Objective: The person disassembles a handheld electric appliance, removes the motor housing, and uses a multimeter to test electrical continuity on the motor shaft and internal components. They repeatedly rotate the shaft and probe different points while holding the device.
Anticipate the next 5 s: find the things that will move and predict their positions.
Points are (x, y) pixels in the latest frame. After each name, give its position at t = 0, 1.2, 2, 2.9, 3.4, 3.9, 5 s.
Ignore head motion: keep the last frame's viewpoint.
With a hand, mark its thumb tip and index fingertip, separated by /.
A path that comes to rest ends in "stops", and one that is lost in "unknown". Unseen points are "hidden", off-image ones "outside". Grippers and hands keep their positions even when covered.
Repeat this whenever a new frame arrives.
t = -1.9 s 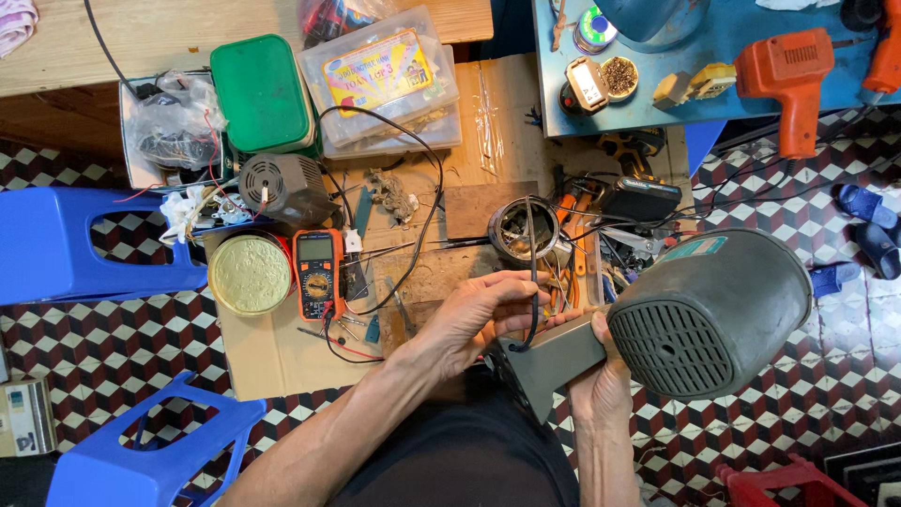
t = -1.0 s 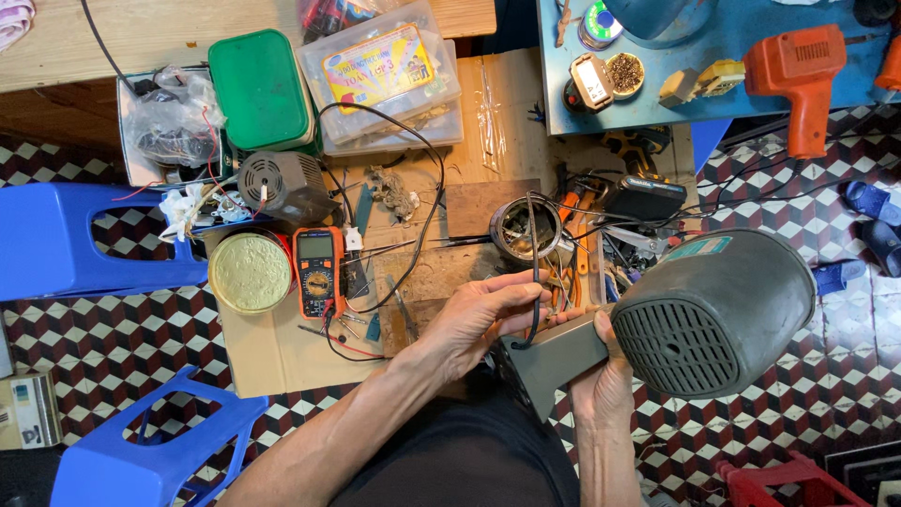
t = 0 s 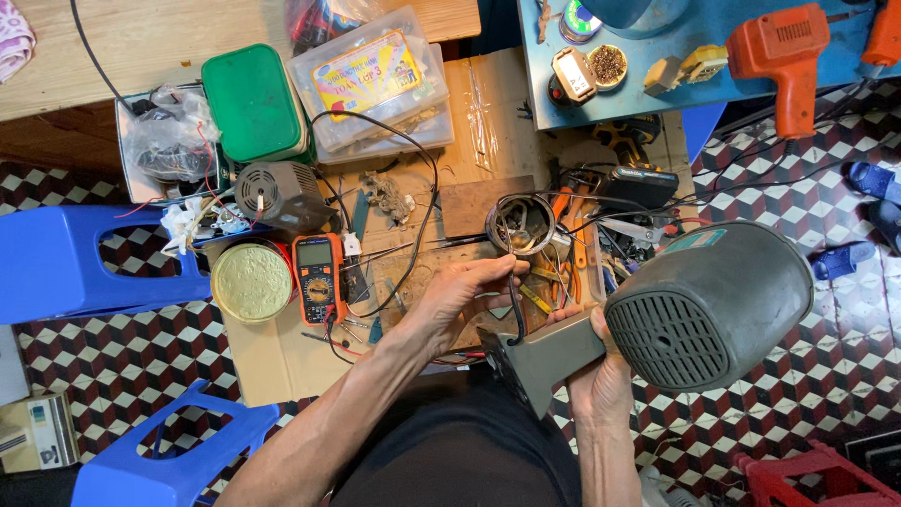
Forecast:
grey fan motor housing with stand: (707, 306) (698, 305) (687, 304) (686, 290) (602, 260) (513, 300) (527, 310)
left hand: (506, 263)/(521, 267) (500, 268)/(527, 269) (496, 280)/(522, 264) (681, 413)/(678, 248) (587, 361)/(520, 205) (496, 393)/(433, 251) (490, 380)/(448, 257)
right hand: (596, 316)/(583, 312) (585, 320)/(581, 313) (584, 329)/(575, 311) (572, 325)/(584, 280) (558, 309)/(562, 267) (546, 310)/(577, 291) (552, 319)/(598, 295)

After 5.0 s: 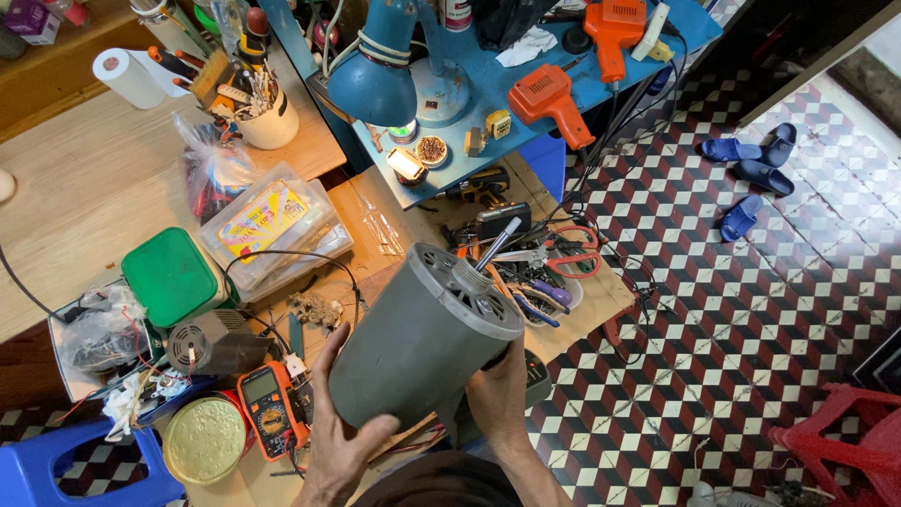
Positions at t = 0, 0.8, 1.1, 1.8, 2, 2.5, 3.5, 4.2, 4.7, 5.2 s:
grey fan motor housing with stand: (422, 345) (394, 355) (366, 375) (295, 393) (303, 391) (302, 372) (339, 360) (353, 354) (343, 345) (339, 341)
blue-handled pliers: (531, 301) (531, 301) (531, 301) (531, 301) (531, 301) (531, 301) (531, 301) (531, 301) (531, 301) (512, 290)
small grey-green labelled box: hidden hidden hidden (419, 350) (419, 350) (419, 350) (416, 370) (437, 363) (424, 349) (424, 349)
left hand: (393, 411)/(341, 328) (358, 397)/(322, 330) (381, 432)/(296, 306) (332, 432)/(230, 332) (335, 431)/(244, 330) (335, 412)/(243, 317) (368, 412)/(318, 293) (376, 408)/(333, 285) (376, 391)/(325, 278) (384, 379)/(328, 268)
right hand: (454, 347)/(485, 312) (440, 361)/(473, 329) (405, 386)/(442, 348) (322, 403)/(330, 361) (320, 418)/(325, 359) (454, 386)/(462, 354) (414, 388)/(417, 393) (437, 378)/(441, 370) (520, 322)/(532, 294) (529, 322)/(542, 288)

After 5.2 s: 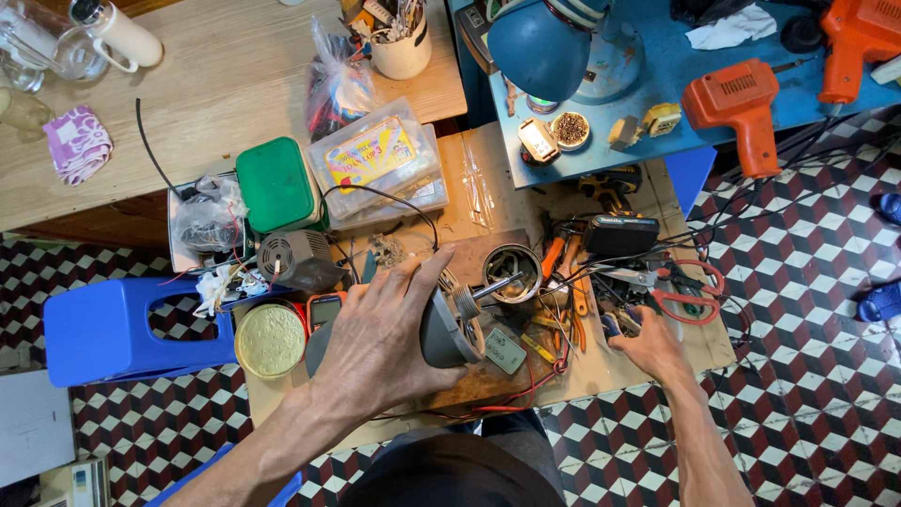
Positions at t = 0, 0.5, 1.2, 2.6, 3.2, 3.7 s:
blue-handled pliers: (615, 313) (472, 326) (397, 251) (342, 217) (355, 231) (359, 229)
left hand: (463, 378)/(440, 247) (473, 373)/(459, 238) (482, 374)/(464, 237) (502, 381)/(439, 231) (502, 378)/(447, 230) (490, 380)/(435, 239)
right hand: (611, 342)/(638, 309) (582, 309)/(576, 309) (551, 261)/(555, 256) (550, 262)/(557, 251) stops

